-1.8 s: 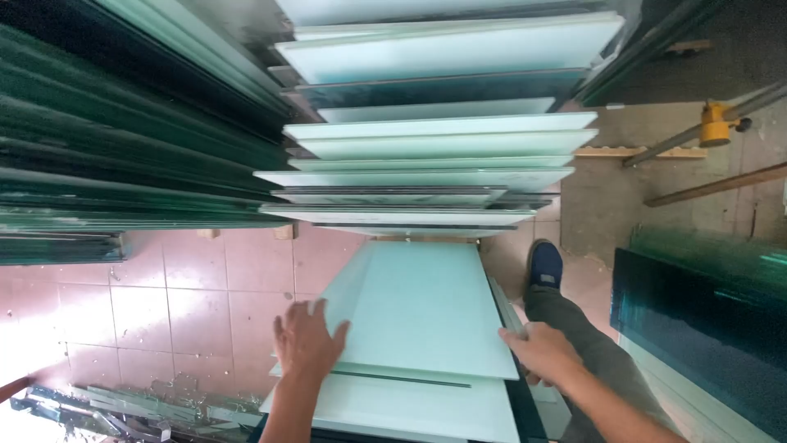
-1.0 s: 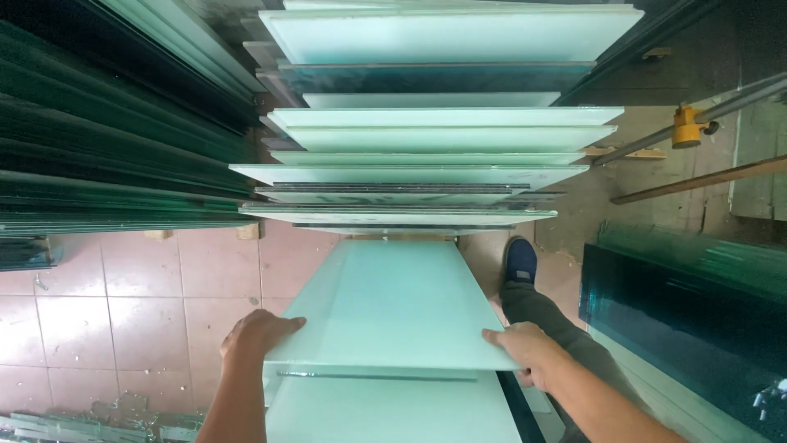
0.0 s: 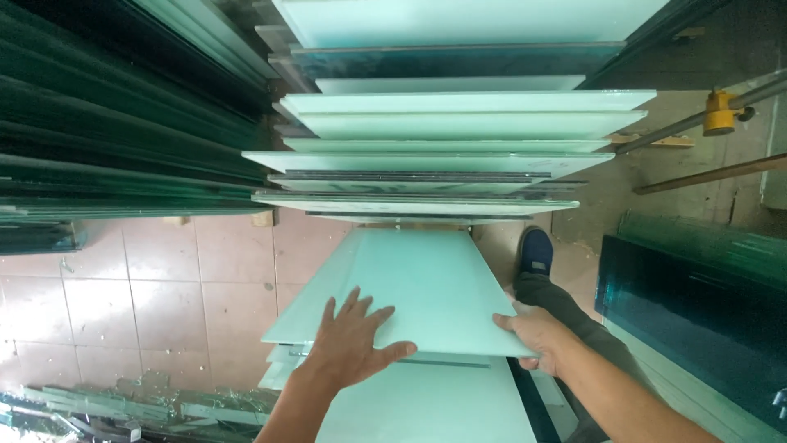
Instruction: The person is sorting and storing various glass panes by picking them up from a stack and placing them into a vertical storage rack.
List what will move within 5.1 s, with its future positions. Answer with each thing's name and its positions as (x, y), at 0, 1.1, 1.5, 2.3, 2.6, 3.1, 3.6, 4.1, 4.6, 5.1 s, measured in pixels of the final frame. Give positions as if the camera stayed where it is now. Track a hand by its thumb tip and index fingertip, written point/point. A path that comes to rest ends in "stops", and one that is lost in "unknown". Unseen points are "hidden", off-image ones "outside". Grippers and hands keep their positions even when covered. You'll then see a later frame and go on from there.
wide frosted glass pane: (406, 293) (408, 283) (416, 276) (414, 224) stops
wide clear glass pane: hidden hidden hidden (392, 284) (393, 279) (405, 272) (412, 234) stops
narrow clear glass pane: hidden (402, 342) (402, 342) (402, 342) (402, 342) (402, 342) (402, 342) (290, 404) (315, 368) (351, 330)
left hand: (414, 345)/(392, 309) (315, 325)/(338, 328) (332, 314)/(350, 315) (380, 312)/(366, 314) (364, 288)/(364, 309) (373, 294)/(361, 292) (284, 357)/(246, 334) (427, 430)/(410, 409) (437, 429)/(411, 431) (436, 433)/(410, 436)
right hand: (494, 315)/(509, 297) (505, 306)/(514, 306) (514, 294)/(519, 296) (487, 306)/(495, 310) (493, 298)/(496, 304) (500, 295)/(495, 290) (456, 356)/(457, 322) (431, 368)/(396, 353) (436, 305)/(432, 315) (443, 291)/(442, 276)

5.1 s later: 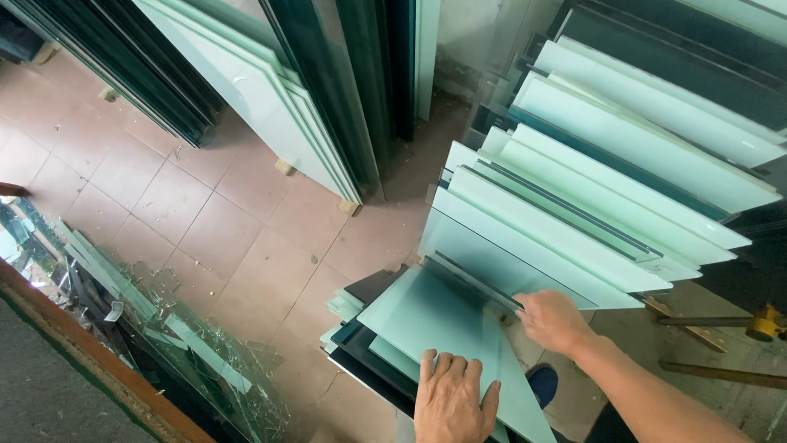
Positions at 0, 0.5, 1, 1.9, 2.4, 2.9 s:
narrow clear glass pane: (473, 283) (510, 324) outside outside outside outside
left hand: (503, 386)/(474, 384) (502, 388)/(477, 382) (502, 387)/(484, 375) (446, 392)/(449, 370) unknown
right hand: (517, 313)/(519, 304) (593, 389)/(584, 373) outside outside outside outside

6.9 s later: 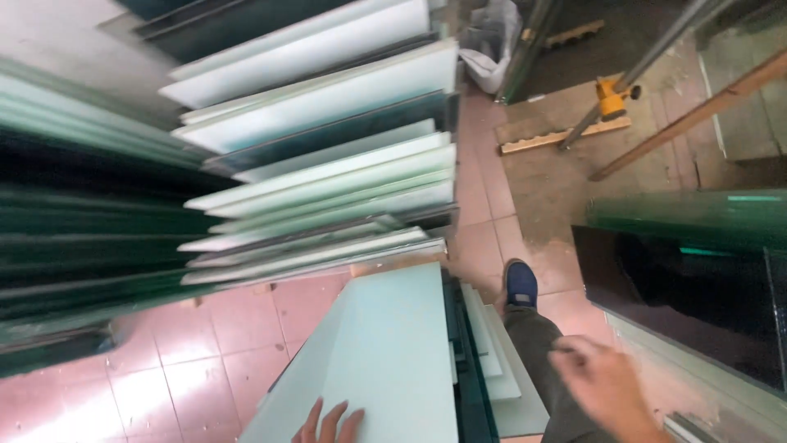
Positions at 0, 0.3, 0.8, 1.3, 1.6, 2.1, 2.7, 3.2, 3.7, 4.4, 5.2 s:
large frosted glass pane: (375, 357) (375, 357) (345, 378) (336, 370) (347, 369) (353, 367) (344, 366) (321, 313) (306, 277) stops
teal tinted glass pane: hidden hidden hidden hidden hidden hidden hidden (376, 332) (376, 332) (370, 315) (368, 312)
left hand: (364, 433)/(360, 411) (393, 439)/(352, 410) outside/(324, 398) (284, 426)/(256, 404) (287, 421)/(274, 406) (310, 427)/(293, 416) (300, 424)/(285, 393) (262, 335)/(263, 336) (338, 365)/(348, 373) (349, 333)/(354, 356) (338, 331)/(340, 330)
right hand: (553, 357)/(553, 348) (446, 361)/(450, 396) (415, 395)/(431, 392) (412, 378)/(420, 370) (423, 379)/(423, 374) (416, 370)/(429, 370) (411, 368)/(421, 369) (442, 300)/(434, 311) (468, 333)/(481, 341) (440, 326)/(468, 327) (434, 316)/(445, 316)

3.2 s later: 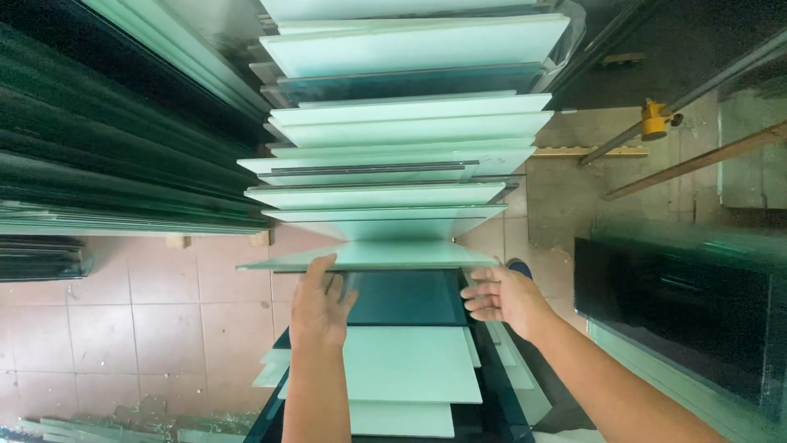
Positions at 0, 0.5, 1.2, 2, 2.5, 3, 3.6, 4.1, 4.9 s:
large frosted glass pane: (375, 256) (371, 217) (371, 217) (371, 217) (371, 217) hidden hidden hidden hidden
teal tinted glass pane: (400, 299) (400, 299) (392, 278) (392, 274) (382, 234) stops
medium frosted glass pane: (393, 361) (393, 361) (393, 361) (393, 361) (393, 361) (390, 341) (393, 337) (389, 320) (386, 316)
left hand: (336, 259)/(316, 266) (369, 315)/(371, 327) (374, 290)/(370, 315) (361, 287)/(361, 288) (349, 256)/(338, 254) (317, 358)/(306, 371) (329, 347)/(296, 350) (323, 317)/(322, 331) (318, 316)/(325, 329)
right hand: (491, 267)/(475, 278) (490, 310)/(498, 321) (459, 301)/(483, 307) (452, 291)/(463, 293) (480, 268)/(474, 286) (443, 348)/(473, 358) (448, 341)/(467, 352) (438, 313)/(443, 325) (443, 313)/(444, 325)

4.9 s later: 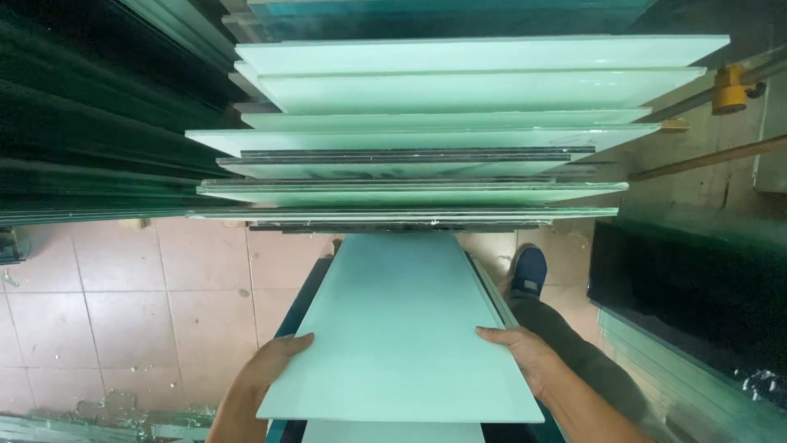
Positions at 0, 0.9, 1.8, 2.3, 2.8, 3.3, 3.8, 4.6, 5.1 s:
medium frosted glass pane: (400, 330) (404, 234) stops
smoky transparent glass pane: hidden (403, 320) (405, 320) (403, 305) (403, 290) (404, 246) stops
narrow frosted glass pane: (393, 432) (393, 432) (393, 432) (393, 432) (393, 432) (393, 432) (378, 385) (401, 399) (392, 405)
left hand: (313, 333)/(321, 345) (289, 373)/(301, 378) (378, 332)/(367, 355) (364, 340)/(348, 338) (363, 317)/(355, 312) outside/(235, 401) outside/(316, 442) outside outside
right hand: (475, 329)/(474, 341) (513, 356)/(523, 353) (489, 348)/(497, 352) (493, 326)/(497, 320) (502, 308)/(499, 303) outside outside outside outside

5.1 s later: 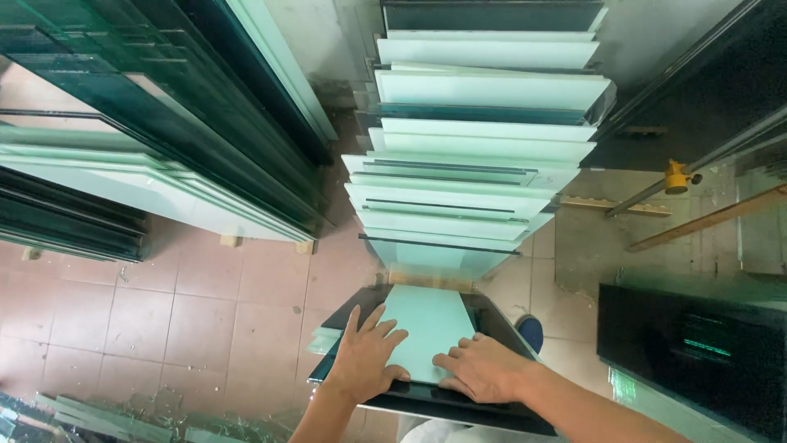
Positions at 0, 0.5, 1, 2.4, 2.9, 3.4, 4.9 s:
narrow frosted glass pane: (424, 330) (411, 310) (479, 309) (756, 356) (763, 365) outside (734, 341)
large dark tinted glass pane: (486, 330) (486, 330) (486, 330) (486, 330) (486, 330) (486, 330) (444, 341)
left hand: (409, 373)/(406, 334) (345, 362)/(311, 347) (465, 432)/(427, 388) unknown
right hand: (440, 382)/(438, 366) (451, 332)/(448, 336) (540, 330)/(551, 345) outside outside outside (532, 364)/(535, 367)

